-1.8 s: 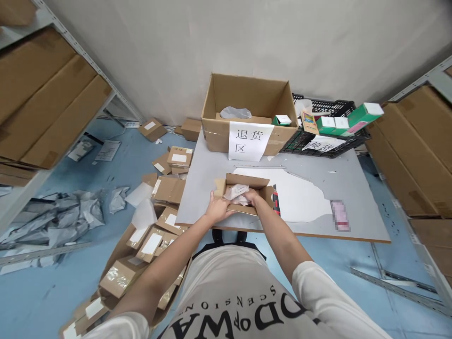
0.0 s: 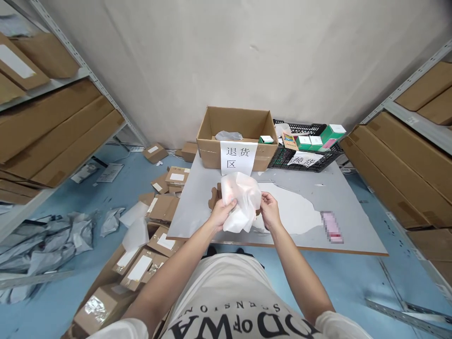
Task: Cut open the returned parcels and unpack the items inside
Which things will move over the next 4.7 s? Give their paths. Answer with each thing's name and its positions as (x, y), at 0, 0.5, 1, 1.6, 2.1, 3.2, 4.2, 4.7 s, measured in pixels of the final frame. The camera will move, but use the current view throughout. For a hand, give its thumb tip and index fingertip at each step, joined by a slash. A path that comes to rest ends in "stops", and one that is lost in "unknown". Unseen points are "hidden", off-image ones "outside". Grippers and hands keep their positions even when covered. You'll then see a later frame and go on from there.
white foam wrap pouch: (240, 202) (237, 201) (231, 199) (186, 199) (186, 207) stops
flat orange picture box: hidden (235, 194) (244, 197) (258, 196) (248, 194) (233, 198) (233, 192) (237, 194)
left hand: (237, 201)/(238, 200) (233, 199)/(235, 199) (220, 197)/(223, 201) (180, 207)/(178, 206) (201, 203)/(188, 193) (225, 199)/(231, 195) (229, 196)/(232, 192) (231, 197)/(235, 194)
right hand: (257, 198)/(258, 195) (247, 208)/(244, 199) (250, 202)/(253, 201) (265, 198)/(267, 201) (257, 197)/(258, 197) (242, 209)/(239, 202) (240, 214)/(243, 195) (251, 205)/(247, 201)

